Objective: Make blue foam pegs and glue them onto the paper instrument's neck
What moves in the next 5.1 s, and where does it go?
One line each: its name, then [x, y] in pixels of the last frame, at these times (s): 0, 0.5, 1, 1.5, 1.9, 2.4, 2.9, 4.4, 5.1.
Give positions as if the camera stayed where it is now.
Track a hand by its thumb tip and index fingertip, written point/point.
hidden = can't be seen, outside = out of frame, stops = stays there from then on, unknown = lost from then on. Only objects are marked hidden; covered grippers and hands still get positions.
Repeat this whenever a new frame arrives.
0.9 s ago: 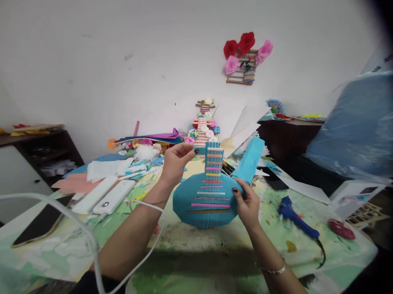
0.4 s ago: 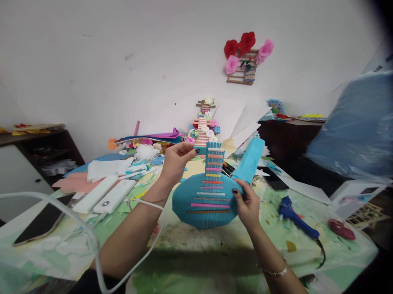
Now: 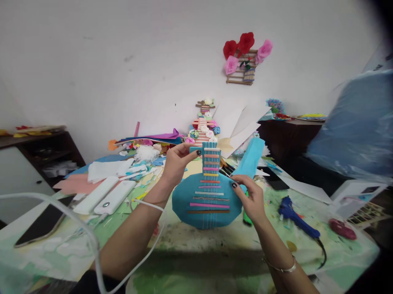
left hand: [201, 152]/[199, 148] [203, 152]/[201, 148] [204, 154]/[202, 149] [204, 154]/[202, 149] [204, 154]/[202, 149] [203, 154]/[201, 149] [204, 154]/[202, 149] [205, 152]/[207, 152] [200, 164]/[198, 156]
right hand: [234, 184]/[231, 180] [222, 156]/[218, 154] [221, 158]/[219, 152] [222, 160]/[220, 153] [221, 160]/[220, 153] [221, 161]/[219, 153] [221, 160]/[220, 153] [222, 160]/[219, 152] [223, 172]/[216, 164]

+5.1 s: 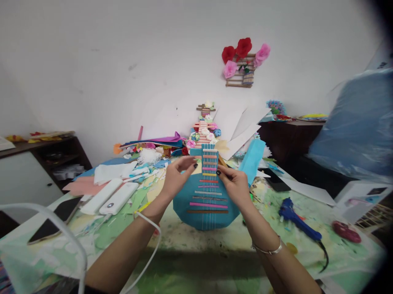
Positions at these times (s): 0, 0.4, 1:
left hand: [198, 166]/[196, 157] [196, 156]/[201, 148] [197, 156]/[201, 152]

